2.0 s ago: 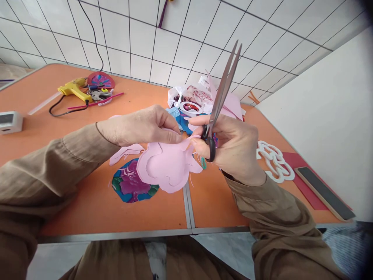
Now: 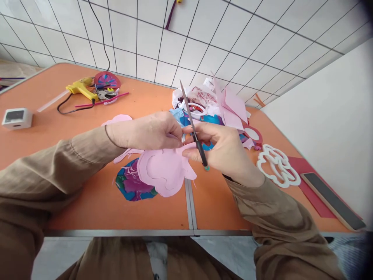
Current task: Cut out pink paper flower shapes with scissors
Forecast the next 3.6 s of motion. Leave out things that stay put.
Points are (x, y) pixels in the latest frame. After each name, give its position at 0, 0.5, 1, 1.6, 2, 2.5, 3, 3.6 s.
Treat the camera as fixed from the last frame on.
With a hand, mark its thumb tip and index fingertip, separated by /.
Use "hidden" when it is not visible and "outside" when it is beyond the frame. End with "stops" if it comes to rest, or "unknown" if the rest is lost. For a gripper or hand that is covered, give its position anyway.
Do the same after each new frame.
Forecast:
black-handled scissors: (192, 127) (203, 118) (240, 103) (223, 112) (224, 104) (229, 105) (225, 107) (224, 105)
pink paper flower cutout: (165, 168) (167, 161) (188, 111) (183, 108) (185, 106) (194, 101) (189, 103) (188, 103)
left hand: (178, 143)/(165, 145) (195, 135)/(177, 142) (195, 152)/(196, 139) (191, 132)/(188, 136) (190, 131)/(185, 136) (186, 106)/(186, 136) (199, 125)/(192, 133) (193, 123)/(187, 133)
right hand: (180, 155)/(180, 134) (187, 145)/(183, 121) (209, 115)/(215, 100) (197, 120)/(202, 116) (199, 117)/(203, 112) (203, 118)/(210, 117) (199, 120)/(204, 116) (198, 117)/(203, 117)

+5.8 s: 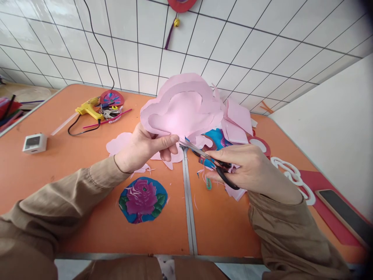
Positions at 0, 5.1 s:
left hand: (182, 138)/(175, 149) (182, 141)/(182, 146)
right hand: (204, 169)/(203, 158) (216, 169)/(223, 175)

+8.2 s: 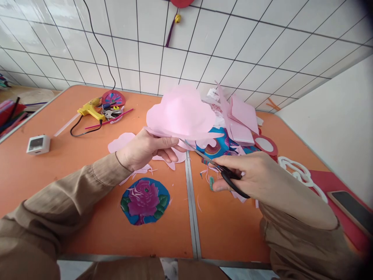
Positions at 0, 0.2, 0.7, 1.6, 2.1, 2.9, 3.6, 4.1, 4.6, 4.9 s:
black-handled scissors: (212, 163) (211, 162) (250, 130) (230, 129) (239, 130) (243, 130) (246, 133) (246, 132) (242, 131) (241, 130)
pink paper flower cutout: (182, 117) (182, 121) (182, 127) (192, 135) (198, 129) (201, 127) (202, 127) (202, 127) (198, 128) (198, 128)
left hand: (186, 142)/(183, 146) (183, 143)/(182, 145) (183, 146)/(184, 151) (194, 158)/(189, 162) (197, 169)/(198, 165) (191, 153)/(188, 156) (188, 146)/(184, 154) (189, 150)/(188, 157) (189, 150)/(188, 158) (187, 150)/(185, 159)
right hand: (209, 182)/(213, 175) (215, 185)/(214, 177) (228, 150)/(230, 135) (204, 150)/(209, 142) (209, 141)/(215, 136) (211, 144)/(216, 136) (211, 144)/(219, 132) (212, 144)/(219, 135) (209, 145)/(215, 138) (208, 146)/(214, 138)

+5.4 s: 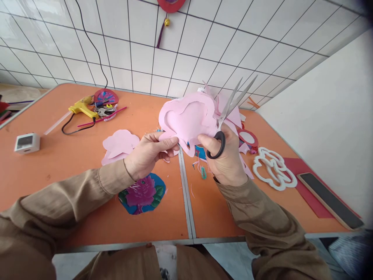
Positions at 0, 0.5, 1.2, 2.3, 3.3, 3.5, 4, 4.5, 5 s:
black-handled scissors: (221, 120) (223, 120) hidden (221, 120) (218, 122) (218, 122) (216, 123) (217, 123) (202, 131)
pink paper flower cutout: (188, 121) (188, 121) (188, 122) (187, 121) (186, 123) (185, 123) (184, 124) (184, 125) (172, 143)
left hand: (182, 139)/(177, 148) (183, 141)/(184, 145) (188, 148)/(184, 149) (181, 136)/(177, 146) (189, 149)/(184, 153) (190, 148)/(183, 155) (190, 151)/(184, 156) (173, 124)/(176, 138) (177, 128)/(170, 137)

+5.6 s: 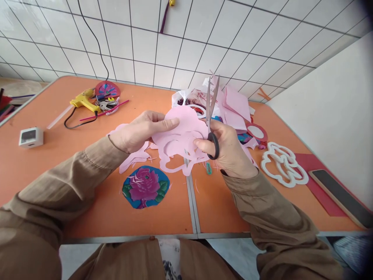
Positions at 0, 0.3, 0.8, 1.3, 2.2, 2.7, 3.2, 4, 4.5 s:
black-handled scissors: (210, 122) (213, 116) (217, 116) (201, 127) (197, 139) (196, 144) (199, 159) stops
pink paper flower cutout: (181, 137) (184, 129) (185, 129) (181, 138) (164, 146) (162, 157) (169, 154) (173, 147) (175, 147)
left hand: (186, 121)/(173, 137) (178, 134)/(175, 130) (168, 144)/(172, 130) (172, 136)/(174, 130) (161, 132)/(154, 134) (162, 139)/(151, 140) (166, 141)/(158, 140) (175, 131)/(164, 133) (171, 141)/(165, 136)
right hand: (191, 141)/(192, 131) (193, 133)/(198, 127) (198, 132)/(202, 126) (191, 142)/(191, 134) (186, 145)/(190, 137) (196, 149)/(196, 143) (201, 148)/(193, 150) (190, 150)/(197, 154) (189, 141)/(192, 137)

